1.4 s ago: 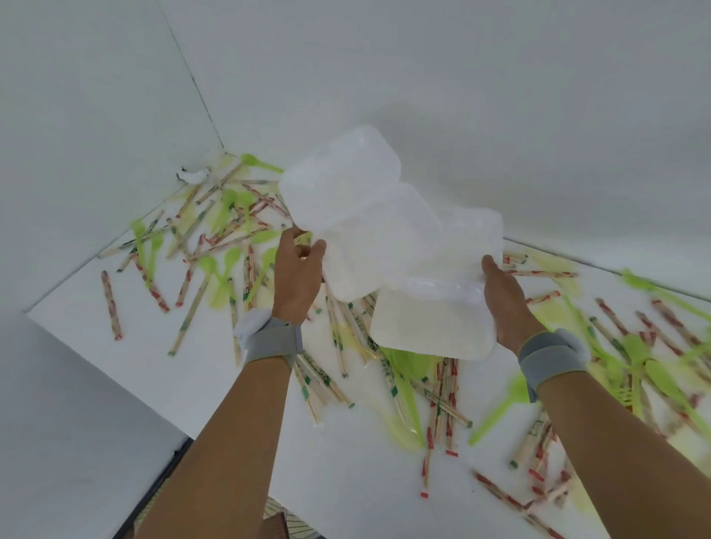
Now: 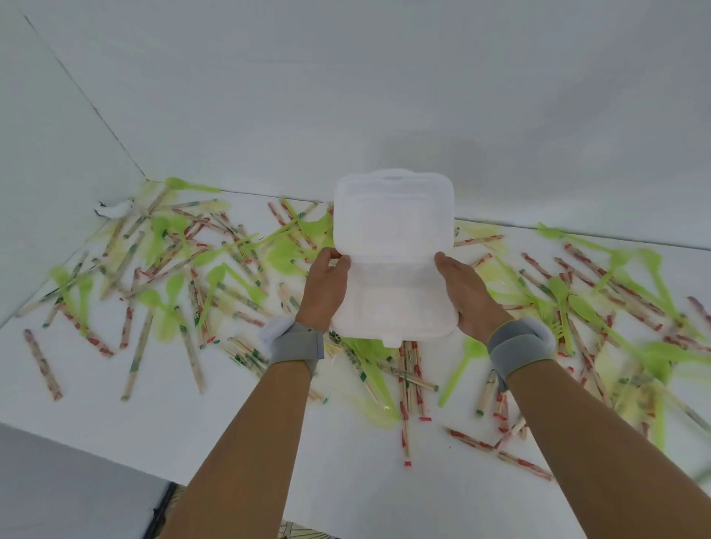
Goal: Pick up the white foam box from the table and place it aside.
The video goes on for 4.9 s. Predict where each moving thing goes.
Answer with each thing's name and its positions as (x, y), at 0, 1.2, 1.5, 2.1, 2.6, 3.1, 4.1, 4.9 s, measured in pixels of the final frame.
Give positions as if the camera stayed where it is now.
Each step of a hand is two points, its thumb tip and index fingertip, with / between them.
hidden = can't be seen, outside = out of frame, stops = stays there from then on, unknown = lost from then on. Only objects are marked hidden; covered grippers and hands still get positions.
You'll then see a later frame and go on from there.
white foam clamshell box: (394, 258) outside outside outside outside outside outside outside
left hand: (345, 256)/(349, 263) outside outside outside outside outside outside outside
right hand: (437, 251)/(422, 264) outside outside outside outside outside outside outside

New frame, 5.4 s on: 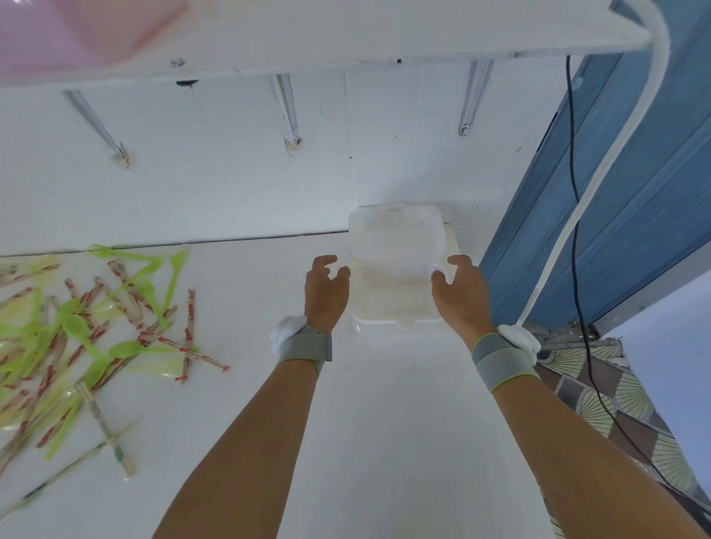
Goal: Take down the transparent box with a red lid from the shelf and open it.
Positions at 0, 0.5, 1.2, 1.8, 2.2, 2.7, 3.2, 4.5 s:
transparent plastic box: outside outside outside outside outside outside (240, 465) (218, 394)
large red lid: hidden outside outside outside outside outside (229, 395) (217, 343)
left hand: (343, 267)/(336, 256) (137, 262)/(148, 267) outside outside unknown
right hand: (437, 270)/(448, 259) (234, 269)/(211, 275) outside outside unknown

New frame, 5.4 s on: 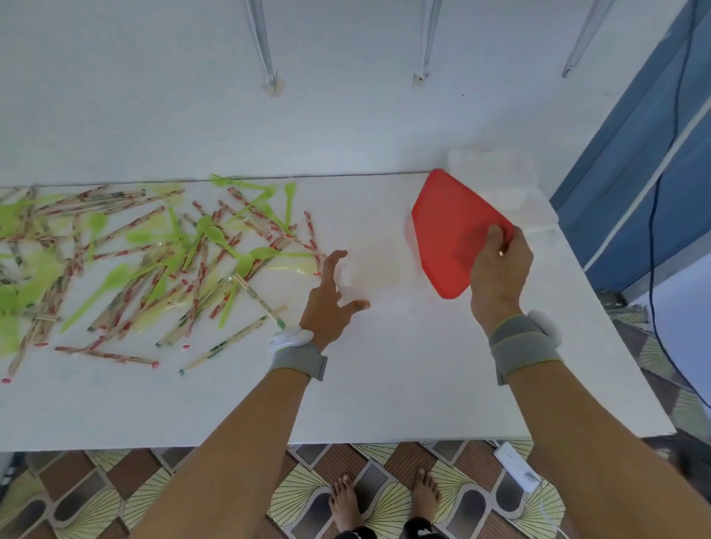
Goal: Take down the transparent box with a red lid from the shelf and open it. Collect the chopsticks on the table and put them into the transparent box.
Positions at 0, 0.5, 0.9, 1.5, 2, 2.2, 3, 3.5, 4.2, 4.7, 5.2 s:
transparent plastic box: (378, 261) (378, 261) (378, 261) (373, 288) (376, 281) stops
large red lid: (458, 231) (459, 306) (454, 306) (464, 309) stops
bundle of wrapped chopsticks: hidden hidden hidden hidden hidden hidden (241, 319) (264, 316) (221, 269) (189, 276) (196, 279)
left hand: (368, 303)/(349, 256) (368, 311)/(350, 262) (368, 315)/(346, 259) (358, 324)/(331, 273) (296, 298)/(291, 275) (259, 286)/(254, 281) (249, 287)/(240, 291) (255, 320)/(251, 312) (215, 285)/(216, 278) (187, 296)/(182, 298) (195, 293)/(188, 295)
right hand: (496, 229)/(484, 236) (489, 339)/(505, 330) (475, 340)/(505, 330) (418, 296)/(414, 284) (376, 258)/(371, 245) (304, 261)/(293, 253) (302, 337)/(310, 315) stops

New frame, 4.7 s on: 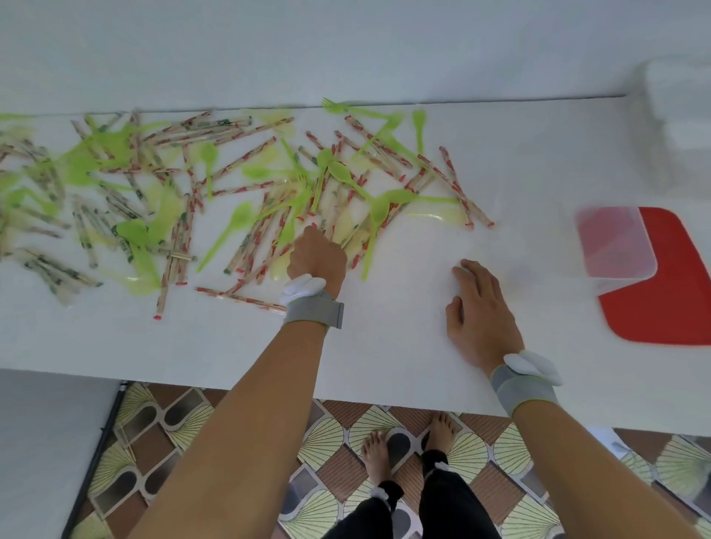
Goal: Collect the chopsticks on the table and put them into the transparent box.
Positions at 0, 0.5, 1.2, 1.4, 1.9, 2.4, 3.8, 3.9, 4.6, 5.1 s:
bundle of wrapped chopsticks: (325, 220) (344, 224) (451, 237) (455, 230) (454, 213) (457, 212) (478, 224) (477, 224) (459, 223) (452, 221)
few red-printed wrapped chopsticks: (458, 189) (458, 189) (458, 189) (458, 189) (458, 189) (458, 189) (461, 156) (455, 148) (427, 193) (436, 207)
left hand: (326, 242)/(317, 243) (344, 241)/(334, 242) (434, 275)/(436, 268) (439, 277)/(429, 284) (441, 275)/(428, 272) (396, 255)/(408, 248) (467, 166)/(454, 177) (459, 150)/(452, 165) (427, 204)/(433, 201) (435, 217)/(437, 200)
right hand: (458, 302)/(459, 273) (460, 299)/(460, 271) (432, 239)/(437, 236) (448, 225)/(444, 233) (443, 200)/(437, 230) (426, 210)/(450, 248) (465, 219)/(452, 230) (463, 219)/(455, 231) (451, 215)/(437, 224) (443, 207)/(426, 213)

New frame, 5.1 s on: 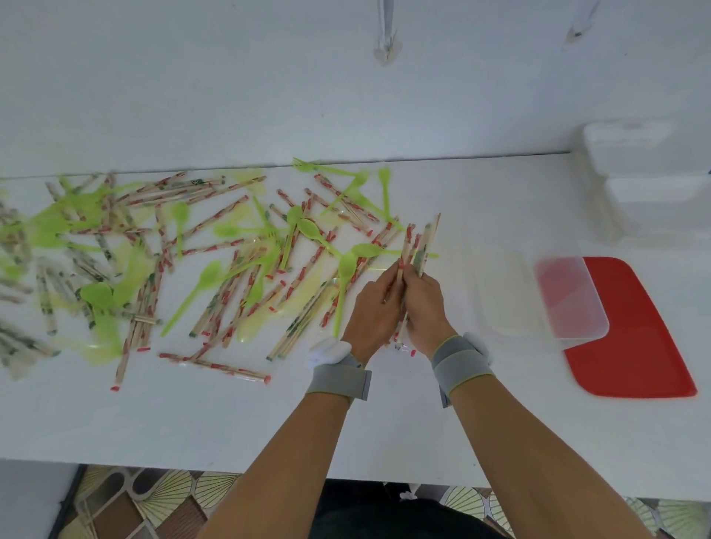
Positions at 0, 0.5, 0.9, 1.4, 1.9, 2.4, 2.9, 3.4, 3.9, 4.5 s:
bundle of wrapped chopsticks: (417, 278) (408, 278) (406, 290) (395, 290) (405, 295) (405, 289) (409, 282) (400, 287) (397, 286) (405, 261)
few wrapped chopsticks: (375, 247) (375, 247) (358, 262) (353, 263) (365, 257) (366, 257) (378, 265) (385, 292) hidden hidden
left hand: (398, 276)/(401, 258) (362, 285)/(364, 281) (344, 277)/(331, 274) (339, 265)/(333, 271) (354, 263)/(347, 268) (357, 272)/(344, 276) (374, 272)/(364, 281) (382, 296)/(378, 297) (386, 283)/(380, 277) (349, 237)/(356, 244)
right hand: (406, 265)/(391, 270) (399, 264)/(395, 273) (387, 278)/(389, 289) (384, 275)/(375, 289) (396, 279)/(385, 292) (395, 275)/(385, 288) (401, 267)/(387, 276) (407, 266)/(384, 275) (397, 266)/(383, 271) (397, 241)/(392, 252)

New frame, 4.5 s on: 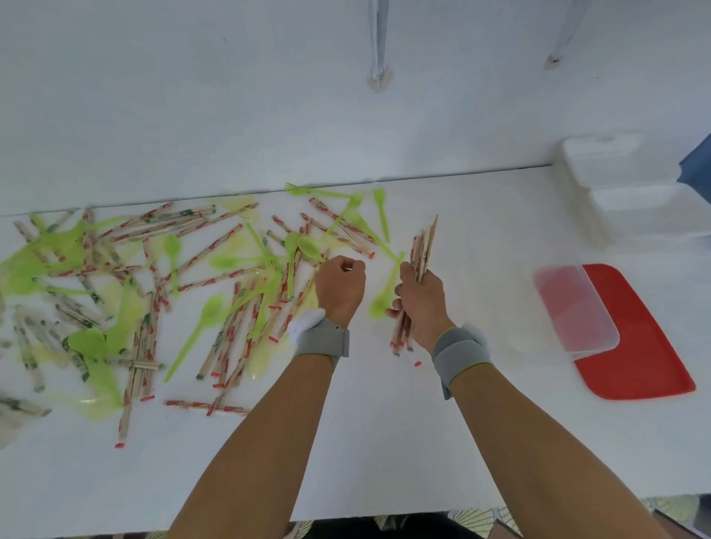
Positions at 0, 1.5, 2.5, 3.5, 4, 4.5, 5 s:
bundle of wrapped chopsticks: (414, 283) (406, 271) (408, 277) (402, 279) (398, 280) (394, 282) (392, 276)
few wrapped chopsticks: (339, 227) (331, 218) (345, 219) (315, 232) (364, 278) (380, 276) hidden
left hand: (356, 263)/(363, 269) (342, 237)/(335, 238) (348, 225)/(333, 230) (316, 242)/(316, 249) (376, 280)/(377, 281) (383, 289)/(380, 283) (379, 283)/(377, 279)
right hand: (405, 265)/(401, 275) (389, 263)/(395, 267) (392, 266)/(398, 270) (385, 272)/(390, 275) (385, 268)/(380, 270) (390, 269)/(388, 263) (389, 265)/(381, 263)

